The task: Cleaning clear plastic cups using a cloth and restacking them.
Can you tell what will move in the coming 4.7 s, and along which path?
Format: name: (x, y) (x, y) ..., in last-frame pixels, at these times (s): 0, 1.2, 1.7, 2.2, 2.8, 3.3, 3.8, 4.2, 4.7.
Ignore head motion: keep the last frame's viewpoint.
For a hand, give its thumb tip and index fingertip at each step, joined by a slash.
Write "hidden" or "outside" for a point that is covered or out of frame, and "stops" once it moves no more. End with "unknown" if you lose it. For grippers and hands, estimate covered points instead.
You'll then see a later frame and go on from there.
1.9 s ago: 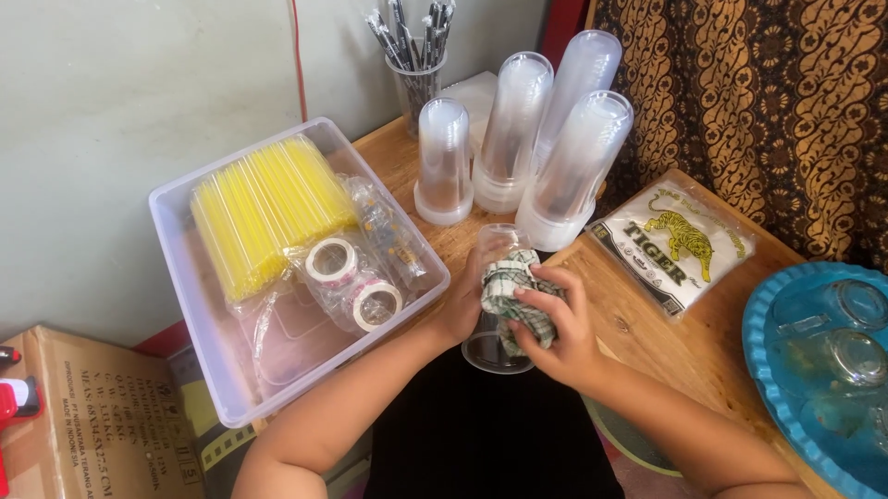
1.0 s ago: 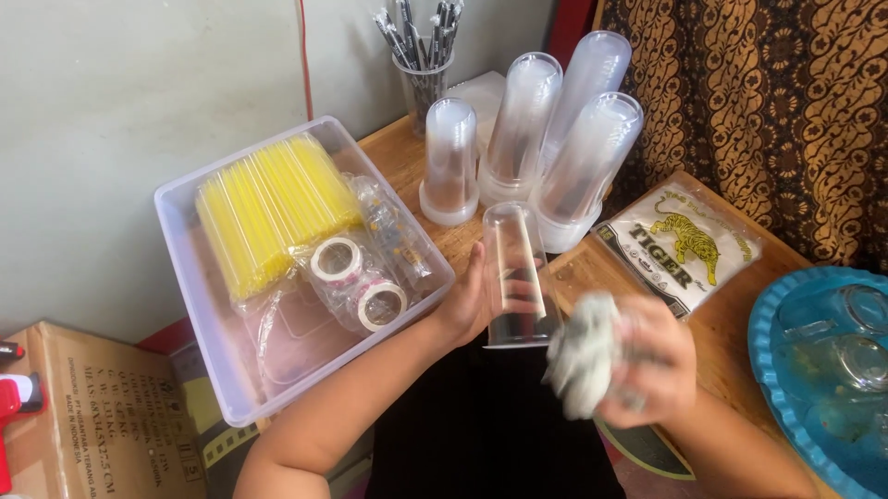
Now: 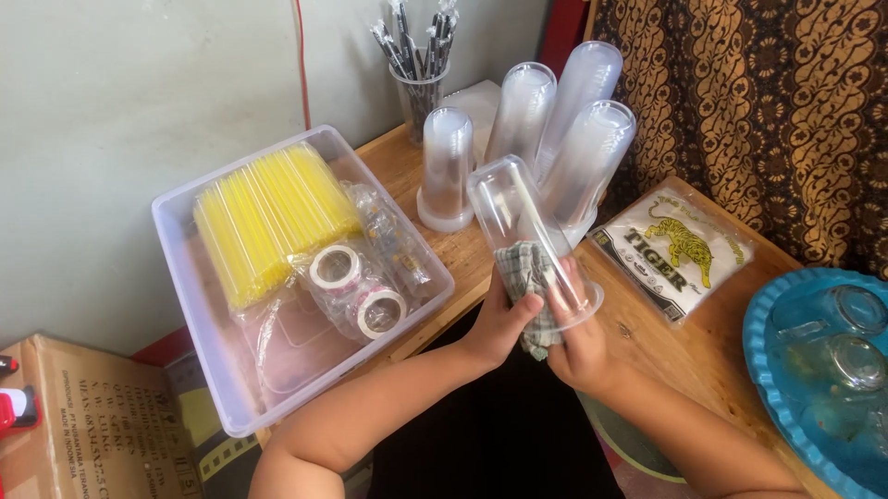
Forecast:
green and white checkered cloth: (529, 288) (522, 273) (534, 276) (522, 273) (512, 281) (523, 283) (539, 274) (565, 255) (520, 266)
clear plastic cup: (531, 244) (538, 276) (550, 283) (546, 299) (541, 304) (545, 302) (559, 294) (579, 269) (526, 258)
left hand: (545, 299)/(520, 240) (571, 336)/(521, 254) (531, 280)/(510, 217) (552, 319)/(512, 243) (553, 311)/(520, 245) (567, 320)/(548, 251) (579, 351)/(562, 261) (580, 357)/(552, 254) (574, 323)/(530, 239)
right hand: (545, 320)/(546, 285) (530, 343)/(561, 276) (572, 325)/(596, 269) (536, 334)/(544, 285) (532, 338)/(540, 280) (531, 343)/(541, 267) (536, 329)/(552, 260) (555, 325)/(574, 254) (549, 324)/(552, 287)

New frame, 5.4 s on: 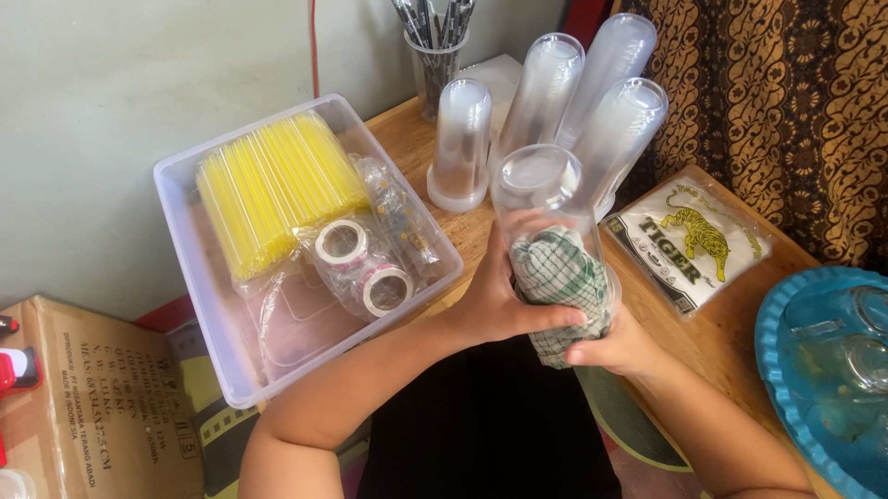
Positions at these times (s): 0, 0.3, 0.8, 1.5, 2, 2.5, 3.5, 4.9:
green and white checkered cloth: (561, 288) (556, 284) (529, 283) (525, 283) (527, 282) (526, 281) (519, 267) (521, 314)
clear plastic cup: (554, 243) (515, 205) (510, 160) (640, 96) (614, 143) (609, 148) (614, 138) (614, 138)
short stack of clear plastic cups: (461, 146) (461, 146) (461, 146) (461, 146) (461, 146) (461, 146) (460, 152) (521, 197)
left hand: (577, 319)/(538, 206) (559, 291)/(498, 194) (588, 213)/(482, 135) (654, 167)/(600, 99) (619, 193)/(576, 132) (616, 192)/(573, 137) (482, 152)/(434, 113) (536, 210)/(520, 138)
right hand: (561, 351)/(553, 251) (533, 339)/(541, 281) (523, 299)/(516, 258) (536, 303)/(519, 258) (524, 297)/(518, 248) (517, 300)/(519, 246) (534, 286)/(529, 260) (558, 266)/(530, 252)

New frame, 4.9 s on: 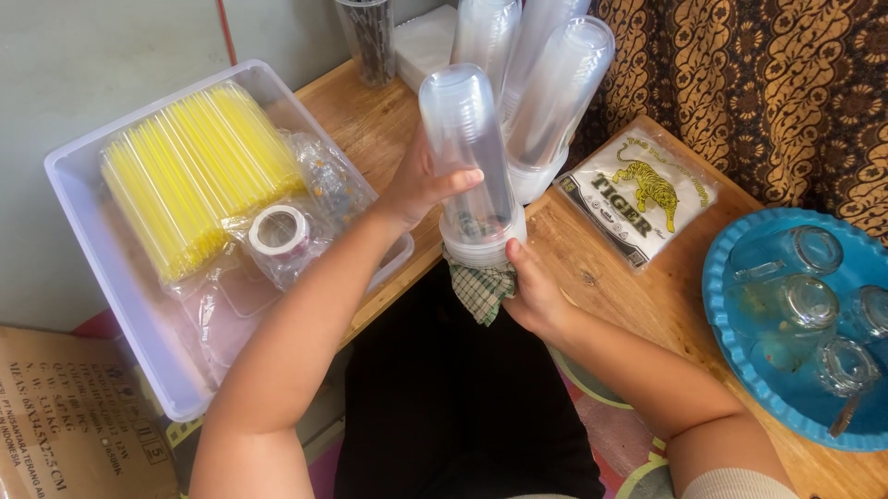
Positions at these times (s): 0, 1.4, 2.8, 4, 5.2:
green and white checkered cloth: (481, 287) (492, 285) (483, 294) (464, 239) (514, 228)
clear plastic cup: hidden (482, 144) (490, 144) (267, 70) (381, 127)
short stack of clear plastic cups: (470, 166) (490, 163) (501, 175) (407, 146) (405, 121)
left hand: (485, 180)/(462, 101) (501, 205)/(479, 124) (509, 213)/(515, 148) (313, 82)/(277, 55) (469, 172)/(362, 103)
right hand: (515, 235)/(487, 221) (517, 232)/(497, 216) (530, 230)/(479, 223) (443, 175)/(449, 191) (524, 220)/(523, 182)

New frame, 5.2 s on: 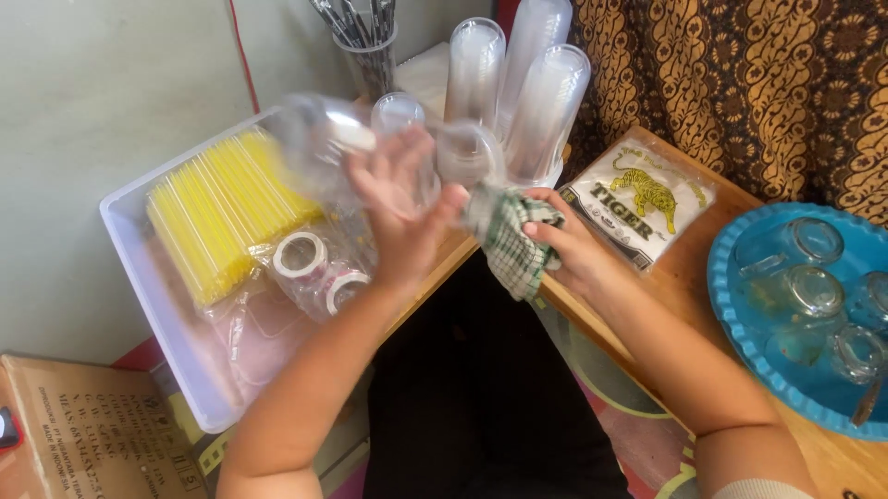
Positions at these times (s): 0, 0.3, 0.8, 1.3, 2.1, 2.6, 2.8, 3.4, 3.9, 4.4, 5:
green and white checkered cloth: (515, 238) (512, 252) (492, 269) (482, 264) (484, 271) (483, 285) (488, 278) (482, 269) (487, 267) (491, 262) (491, 281)
clear plastic cup: (386, 155) (435, 236) (490, 263) (477, 248) (492, 274) (501, 300) (505, 288) (503, 290) (506, 281) (507, 269) (420, 217)
left hand: (466, 189)/(369, 136) (516, 274)/(445, 207) (516, 311)/(492, 239) (504, 280)/(471, 218) (455, 252)/(422, 202) (500, 294)/(468, 229) (505, 295)/(499, 236) (515, 296)/(487, 241) (513, 292)/(510, 249) (522, 306)/(510, 242) (460, 246)/(405, 187)
right hand: (523, 230)/(520, 196) (515, 262)/(517, 226) (503, 302)/(500, 242) (486, 328)/(498, 247) (504, 300)/(495, 254) (496, 320)/(487, 280) (490, 304)/(482, 256) (492, 302)/(491, 261) (494, 304)/(489, 261) (495, 295)/(491, 254) (513, 315)/(498, 248)

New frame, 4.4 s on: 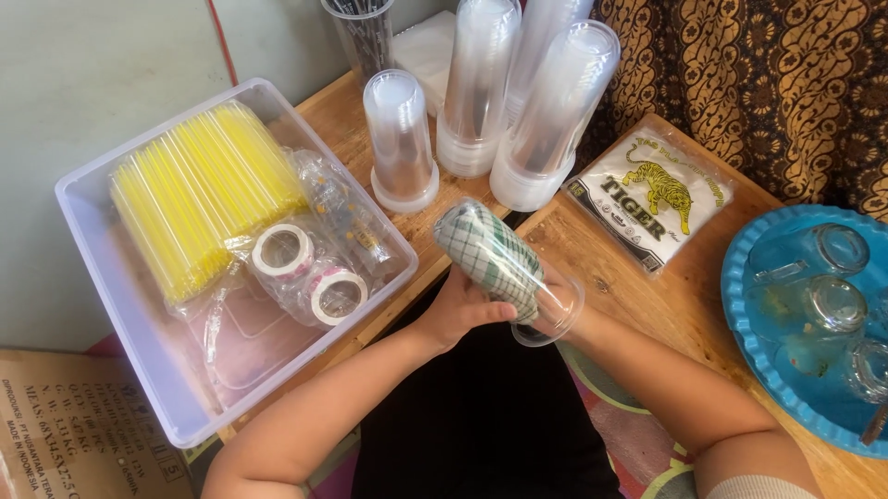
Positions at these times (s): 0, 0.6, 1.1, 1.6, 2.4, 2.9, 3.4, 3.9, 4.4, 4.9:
green and white checkered cloth: (490, 258) (490, 283) (530, 282) (550, 250) (543, 258) (520, 256) (538, 267) (563, 239) (567, 275) (549, 257)
clear plastic cup: (508, 270) (414, 214) (442, 257) (495, 309) (486, 346) (490, 349) (504, 353) (497, 280) (500, 314) (502, 307)
left hand: (523, 312)/(512, 240) (458, 250)/(397, 179) (487, 299)/(407, 208) (498, 344)/(505, 256) (465, 330)/(538, 325) (478, 340)/(537, 328) (491, 371)/(542, 327) (508, 318)/(501, 228) (511, 347)/(526, 260) (509, 334)/(511, 259)
right hand: (493, 294)/(489, 249) (512, 321)/(498, 246) (534, 301)/(507, 269) (553, 326)/(532, 259) (565, 263)/(553, 261) (537, 249)/(528, 239) (555, 252)/(538, 252) (569, 259)/(558, 213) (575, 303)/(544, 260) (563, 280)/(547, 238)

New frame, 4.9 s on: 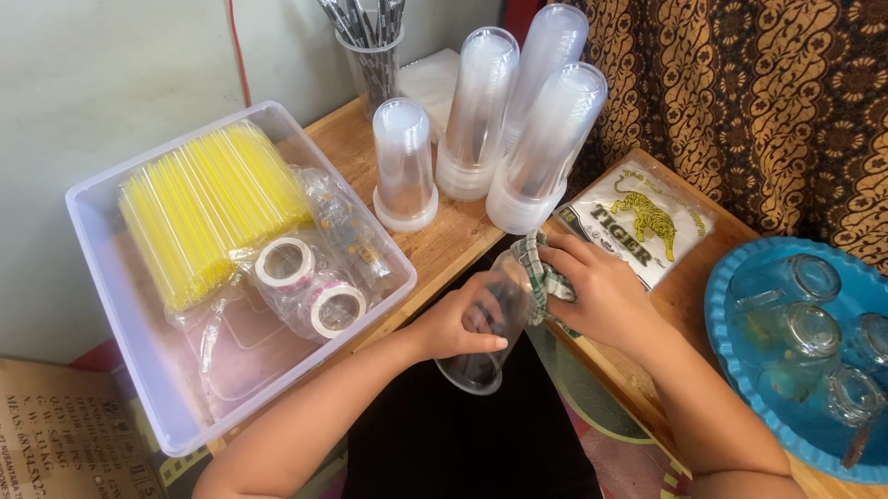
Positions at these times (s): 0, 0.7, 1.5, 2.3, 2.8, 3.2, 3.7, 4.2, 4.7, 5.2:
green and white checkered cloth: (540, 274) (554, 297) (531, 280) (493, 314) (499, 315) (500, 317) (501, 317) (498, 316) (484, 295) (440, 263)
clear plastic cup: (494, 322) (490, 332) (449, 309) outside (546, 17) outside (541, 9) (533, 40) stops
short stack of clear plastic cups: (404, 165) (404, 165) (404, 165) (404, 165) (404, 165) (404, 165) (404, 165) (404, 165) (379, 174) (373, 160)
left hand: (500, 348)/(504, 276) (499, 368)/(512, 284) (515, 355)/(461, 250) outside outside (595, 8)/outside (562, 1)/outside (444, 108)/(414, 58) (396, 179)/(348, 146) (364, 137)/(328, 117)
right hand: (552, 297)/(537, 256) (569, 315)/(535, 288) (513, 278)/(499, 245) (505, 310)/(477, 281) (507, 311)/(480, 285) (508, 314)/(479, 288) (508, 313)/(479, 289) (506, 313)/(477, 287) (494, 292)/(468, 280) (406, 208)/(409, 218)

